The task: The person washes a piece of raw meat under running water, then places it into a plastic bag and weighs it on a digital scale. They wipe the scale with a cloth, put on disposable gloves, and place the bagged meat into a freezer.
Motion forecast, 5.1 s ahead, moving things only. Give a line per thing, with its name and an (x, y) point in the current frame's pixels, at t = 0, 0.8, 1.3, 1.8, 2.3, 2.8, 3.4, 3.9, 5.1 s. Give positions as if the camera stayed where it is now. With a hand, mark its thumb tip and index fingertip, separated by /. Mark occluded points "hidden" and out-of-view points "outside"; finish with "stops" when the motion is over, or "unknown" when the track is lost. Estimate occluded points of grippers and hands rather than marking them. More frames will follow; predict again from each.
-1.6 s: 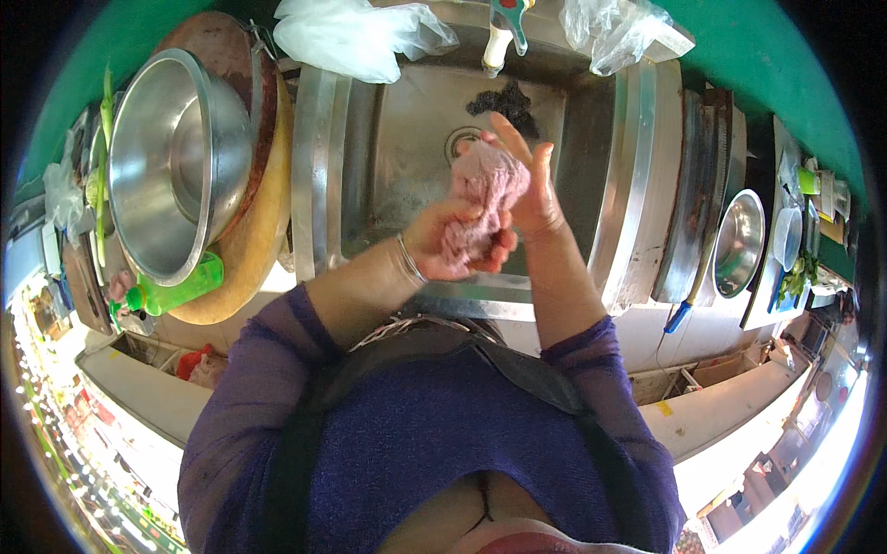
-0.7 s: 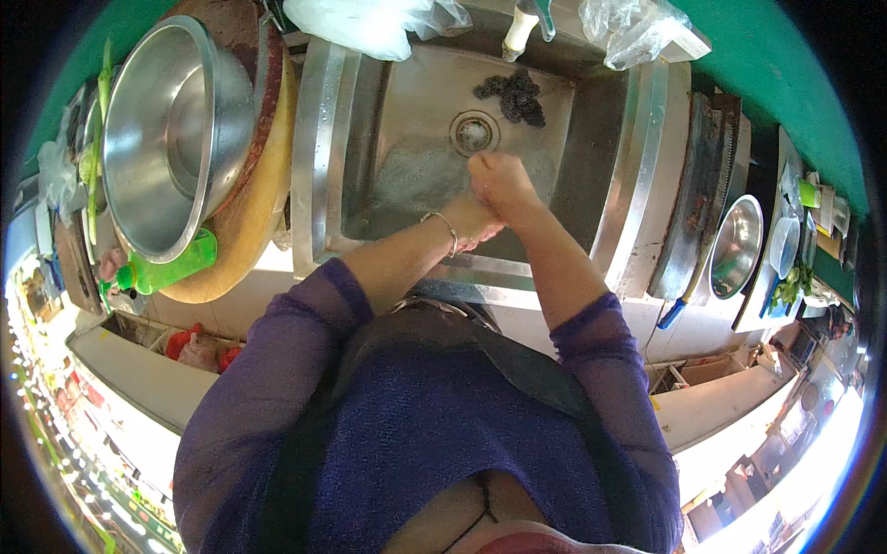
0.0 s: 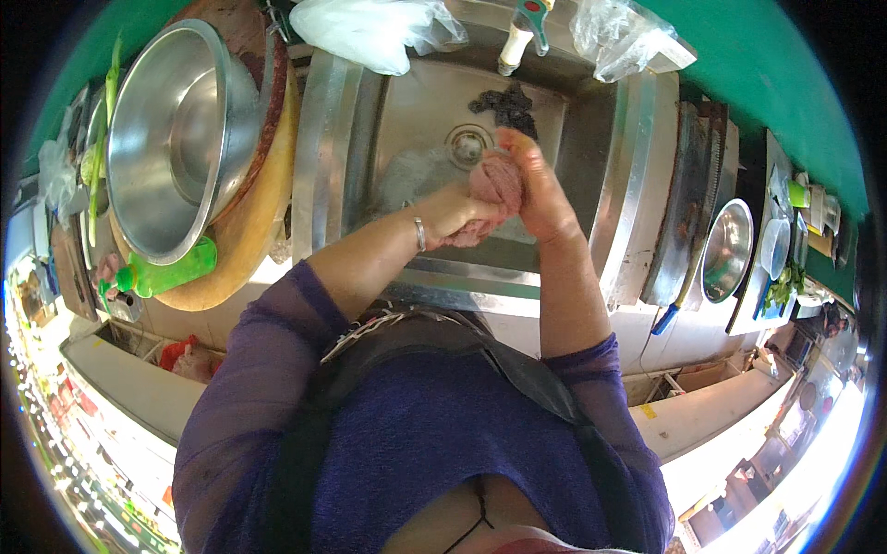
pink cloth: (489, 194) (470, 244) (439, 215) (496, 194) (494, 210) (631, 395) (557, 464) (495, 527) (388, 525)
left hand: (504, 209)/(504, 216) (475, 219)/(478, 222) (455, 220)/(447, 222) (486, 226)/(500, 184) (482, 230)/(480, 196) (642, 322)/(648, 317) (588, 439)/(585, 437) outside (596, 481)/(600, 480)
right hand: (534, 145)/(499, 134) (482, 150)/(464, 167) (444, 178)/(446, 181) (503, 189)/(508, 158) (491, 214)/(479, 195) (642, 431)/(633, 400) (562, 483)/(570, 460) (503, 535)/(526, 519) (446, 533)/(444, 535)

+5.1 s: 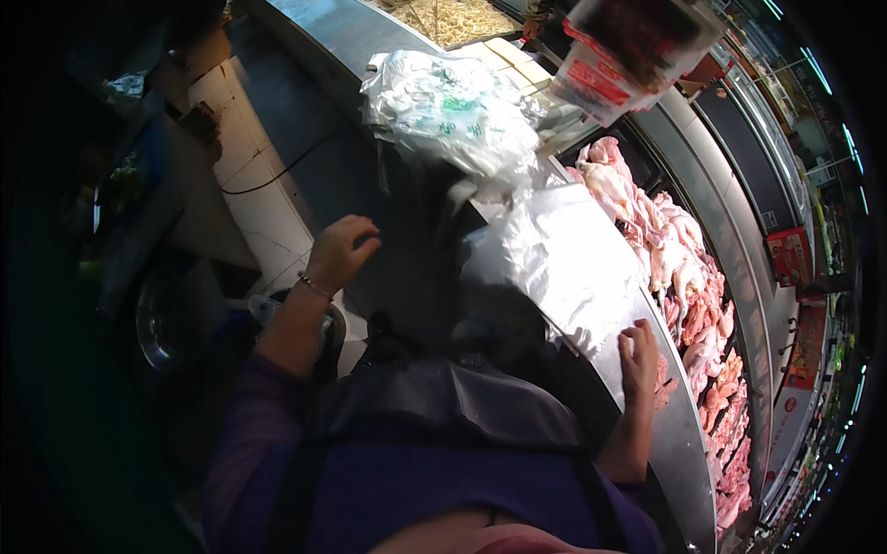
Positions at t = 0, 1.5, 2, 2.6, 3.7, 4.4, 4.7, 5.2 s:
clear plastic bag with green print: (450, 111) (470, 104) (466, 103) (466, 112) (351, 95) (290, 66) (314, 53) (369, 15)
left hand: (377, 243)/(374, 229) (428, 106)/(442, 84) (427, 75)/(423, 69) (417, 47)/(422, 71) (326, 35)/(318, 36) (225, 65)/(224, 66) (268, 35)/(288, 9) outside
right hand: (621, 340)/(627, 337) (496, 77)/(508, 67) (499, 35)/(506, 35) (507, 26)/(518, 37) (329, 38)/(326, 43) (335, 23)/(331, 26) (345, 7)/(337, 16) (377, 17)/(397, 10)

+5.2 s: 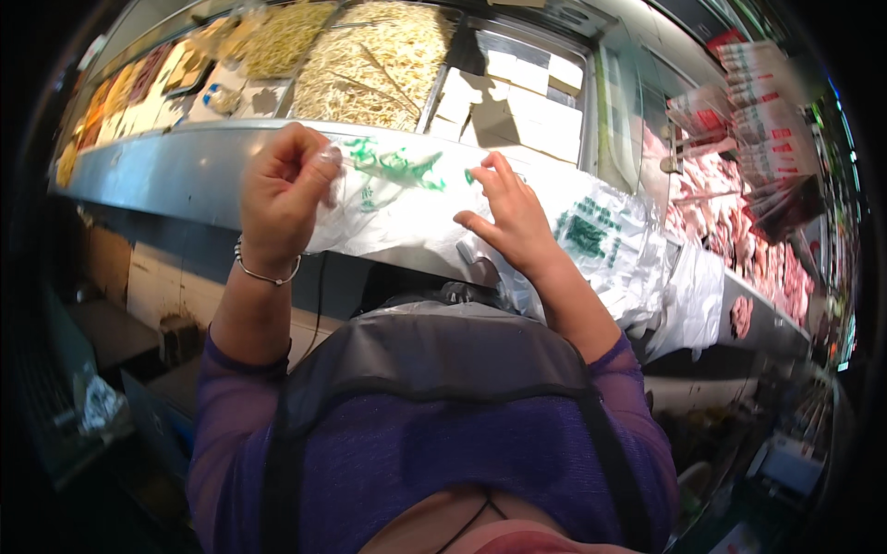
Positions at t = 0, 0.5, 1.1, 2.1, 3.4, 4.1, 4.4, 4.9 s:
clear plastic bag with green print: (399, 187) (433, 87) (478, 96) (488, 70) (562, 419) (595, 447) (645, 450) (711, 431)
white tofu block: hidden hidden hidden (491, 83) (546, 400) (588, 449) (649, 433) (707, 432)
left hand: (335, 156)/(325, 169) (361, 46)/(366, 56) (436, 40)/(442, 48) (451, 10)/(453, 19) (599, 362)/(585, 361) (607, 390)/(605, 384) (674, 420)/(671, 423) (734, 417)/(730, 417)
right hand: (461, 213)/(478, 178) (486, 134)/(515, 130) (548, 88)/(544, 94) (574, 47)/(566, 49) (631, 521)/(628, 509) (619, 508)/(623, 501) (642, 507)/(648, 500) (718, 456)/(717, 449)

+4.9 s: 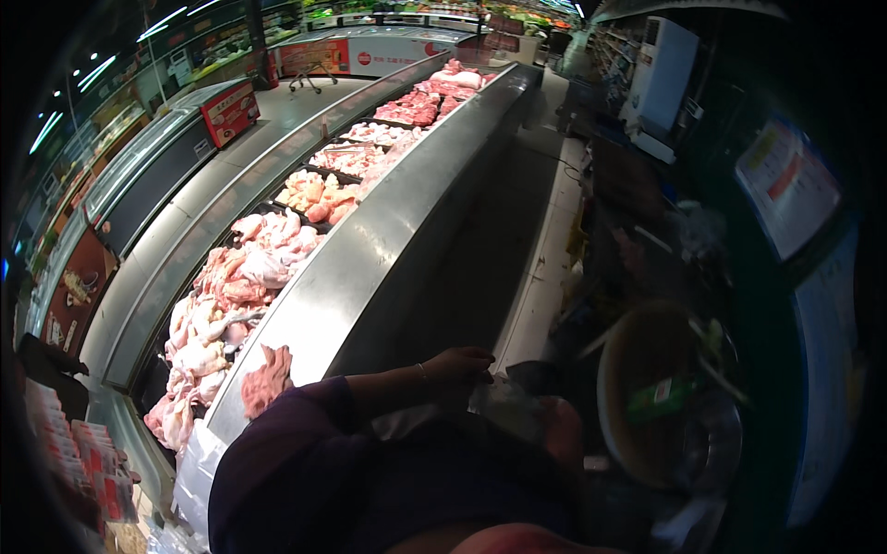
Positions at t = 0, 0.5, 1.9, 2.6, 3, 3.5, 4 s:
clear plastic bag with green print: (504, 407) (520, 231) (625, 94) (660, 121) (645, 109) stops
white tofu block: (507, 409) hidden (619, 96) (654, 123) (645, 109) stops
left hand: (481, 364)/(488, 361) (526, 189)/(531, 188) (576, 90)/(581, 92) (594, 109)/(596, 112) (604, 124)/(612, 127) (601, 119)/(606, 122) (606, 128)/(615, 129)
right hand: (556, 408)/(541, 405) (556, 227)/(544, 233) (641, 77)/(638, 79) (671, 107)/(673, 113) (621, 118)/(626, 117) (612, 126)/(611, 127) (608, 131)/(606, 133)

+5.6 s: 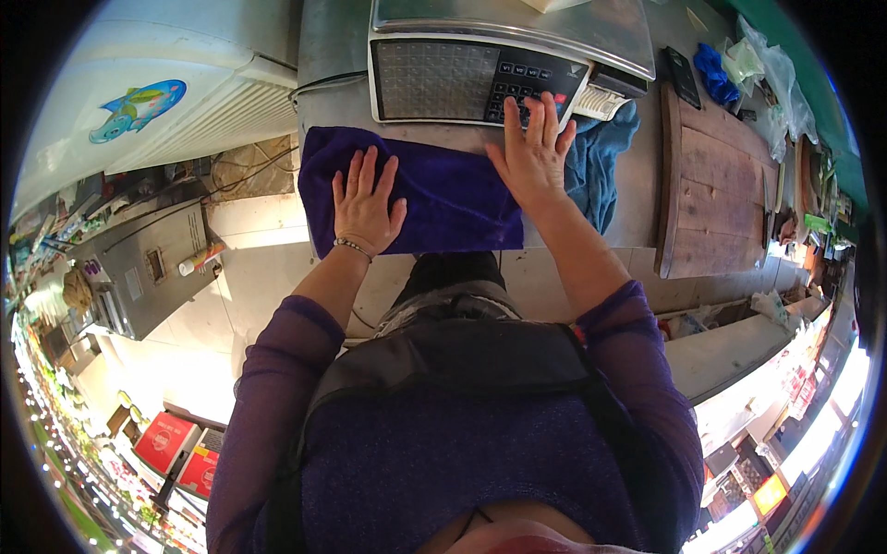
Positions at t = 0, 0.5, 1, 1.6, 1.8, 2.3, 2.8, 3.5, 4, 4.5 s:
right hand: (489, 146)/(508, 103) (502, 136)/(528, 94) (499, 136)/(524, 95) (489, 148)/(512, 106) (484, 144)/(506, 108) (512, 171)/(531, 135) (499, 161)/(522, 123) (512, 157)/(542, 120) (583, 126)/(590, 118) (591, 96)/(590, 92)

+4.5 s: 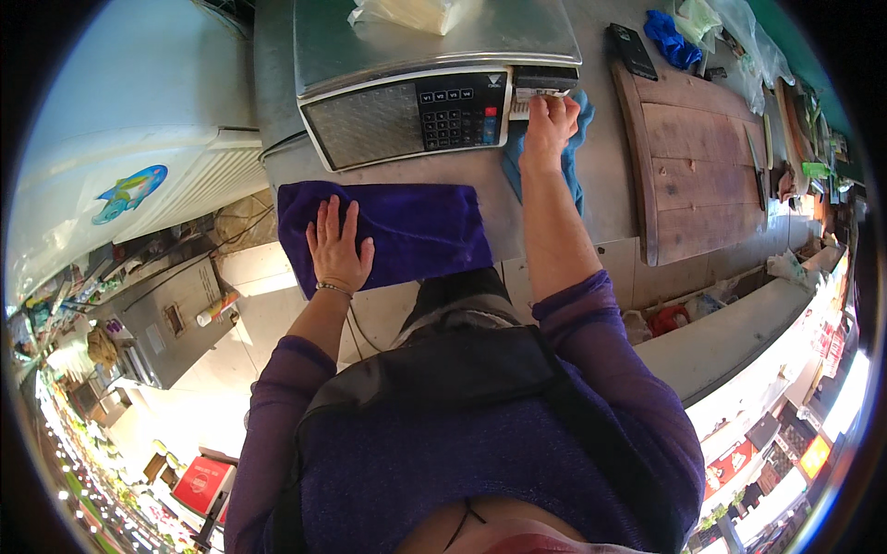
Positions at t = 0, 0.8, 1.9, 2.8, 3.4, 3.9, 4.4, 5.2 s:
clear plastic bag with green print: (413, 14) (413, 14) outside (848, 244) (688, 515) outside (591, 549) hidden
white tofu block: (413, 14) (413, 14) (413, 14) (818, 320) (684, 486) outside (580, 539) hidden
purple towel: (385, 233) (385, 233) (385, 233) (385, 233) (393, 217) (401, 229) (389, 220) (425, 238)
white price label: (541, 101) outside hidden hidden hidden hidden hidden hidden
left hand: (366, 239)/(354, 202) (368, 240)/(356, 202) (368, 239)/(354, 203) (350, 213)/(338, 185) (336, 174)/(324, 159) (333, 179)/(318, 175) (372, 178)/(362, 175) (457, 190)/(448, 188)
right hand: (534, 98)/(535, 93) outside unknown

